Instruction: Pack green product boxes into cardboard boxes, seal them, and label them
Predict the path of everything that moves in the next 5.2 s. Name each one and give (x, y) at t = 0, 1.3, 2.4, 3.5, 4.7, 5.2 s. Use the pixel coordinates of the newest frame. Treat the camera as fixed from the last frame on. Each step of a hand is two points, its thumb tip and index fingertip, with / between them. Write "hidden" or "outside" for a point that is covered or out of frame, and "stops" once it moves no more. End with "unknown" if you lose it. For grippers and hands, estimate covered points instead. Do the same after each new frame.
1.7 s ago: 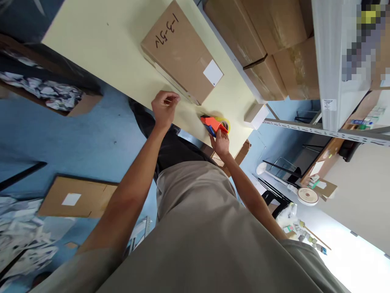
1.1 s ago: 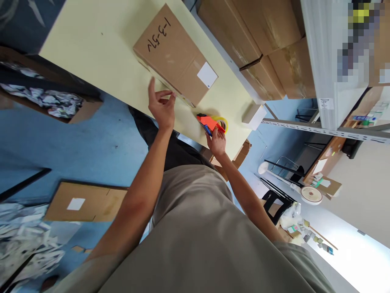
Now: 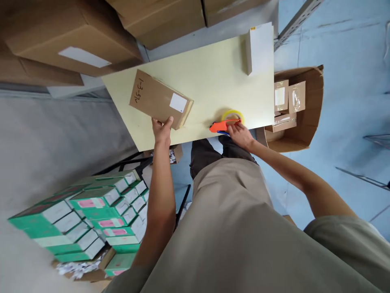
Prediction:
small brown cardboard box: (161, 100) (159, 110) (154, 105) (156, 106) (158, 112) (159, 114)
orange and blue tape dispenser: (227, 124) (183, 132) (193, 126) (207, 85) (220, 94) (220, 94)
left hand: (176, 111)/(163, 105) (189, 103)/(172, 82) (191, 121)/(187, 111) (186, 123)/(189, 119) (161, 91)/(161, 80) (134, 104)/(142, 108)
right hand: (230, 130)/(225, 125) (187, 139)/(180, 136) (196, 133)/(191, 132) (199, 91)/(203, 94) unknown

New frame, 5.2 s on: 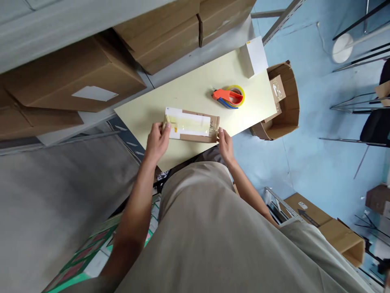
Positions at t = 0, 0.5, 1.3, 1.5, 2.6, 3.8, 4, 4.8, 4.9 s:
small brown cardboard box: (192, 125) (197, 133) (194, 123) (193, 121) (192, 118) stops
orange and blue tape dispenser: (229, 97) (229, 97) (229, 97) (229, 97) (226, 94) outside outside stops
left hand: (168, 122)/(168, 125) (186, 134)/(183, 138) (184, 145)/(176, 133) (184, 144)/(179, 136) (185, 118)/(168, 113) (197, 55)/(184, 41) (223, 73)/(220, 67) (256, 74)/(251, 70) (258, 74)/(252, 70)
right hand: (220, 126)/(211, 128) (212, 127)/(211, 130) (211, 136)/(211, 122) (211, 133)/(209, 121) (229, 104)/(228, 98) outside (201, 14)/outside (257, 69)/(255, 67) (258, 67)/(256, 66)

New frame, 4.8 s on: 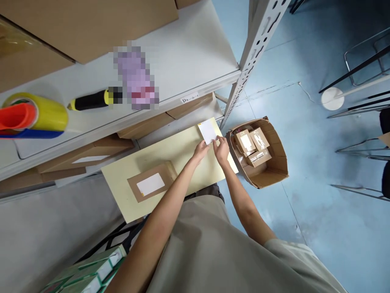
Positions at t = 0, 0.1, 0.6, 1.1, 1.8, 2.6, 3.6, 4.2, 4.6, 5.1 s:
white adhesive label: (207, 131) (207, 131) (207, 131) (206, 130) (217, 143) (217, 153) (220, 155) (208, 165) (162, 176) (107, 213)
left hand: (212, 144)/(210, 140) (213, 145)/(211, 140) (208, 144)/(208, 140) (207, 142)/(206, 137) (212, 145)/(213, 144) (204, 144)/(206, 142) (206, 144)/(207, 142) (205, 162)/(208, 167) (154, 194)/(167, 188) (88, 242)/(116, 224)
right hand: (214, 140)/(216, 136) (214, 139)/(215, 136) (218, 136)/(216, 136) (216, 136)/(215, 138) (216, 142)/(228, 130) (214, 159)/(218, 159) (224, 165)/(225, 166) (212, 169)/(209, 163) (166, 191)/(166, 181) (105, 230)/(114, 201)

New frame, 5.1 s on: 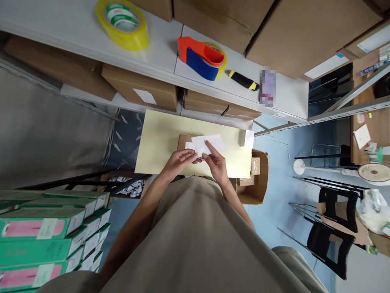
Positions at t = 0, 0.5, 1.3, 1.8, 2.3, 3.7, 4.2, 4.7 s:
white adhesive label: (208, 145) (191, 142) (173, 136) (161, 134) (142, 145) (173, 149) (186, 149) (202, 155)
left hand: (200, 155)/(198, 157) (179, 161)/(179, 159) (156, 155)/(164, 159) (149, 162)/(154, 164) (154, 163)/(157, 164) unknown
right hand: (202, 155)/(202, 141) (180, 156)/(187, 135) (166, 171)/(169, 147) (155, 173)/(160, 146) (152, 168)/(166, 154) (185, 156)/(186, 160) (184, 170)/(184, 171) (207, 159)/(205, 157)

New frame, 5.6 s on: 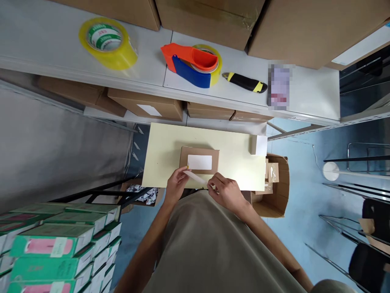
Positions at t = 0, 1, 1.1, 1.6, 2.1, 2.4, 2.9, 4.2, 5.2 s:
white adhesive label: (196, 177) (199, 163) stops
left hand: (191, 174)/(187, 167) (192, 158)/(187, 160) (192, 158)/(187, 160) (191, 158)/(188, 160) (190, 158)/(189, 159) (189, 159)/(189, 159) (189, 158)/(189, 159) (188, 157)/(183, 151) (193, 178)/(196, 162)
right hand: (211, 184)/(208, 185) (212, 162)/(214, 164) (212, 162)/(214, 164) (213, 161)/(212, 163) (213, 161)/(212, 162) (213, 160)/(212, 161) (213, 160)/(212, 161) (186, 175)/(190, 155) (198, 174)/(204, 157)

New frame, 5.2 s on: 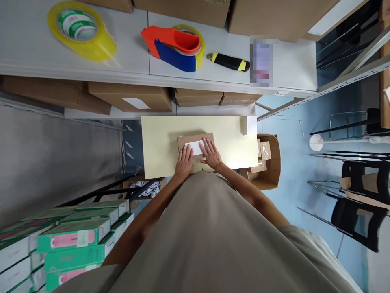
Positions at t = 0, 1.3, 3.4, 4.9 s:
small brown cardboard box: (196, 146) (202, 155) (287, 163) hidden
left hand: (193, 164)/(193, 148) (184, 158)/(184, 154) (285, 177)/(278, 175) outside
right hand: (196, 159)/(199, 143) (217, 156)/(218, 157) (286, 166)/(281, 166) (138, 250)/(146, 227)

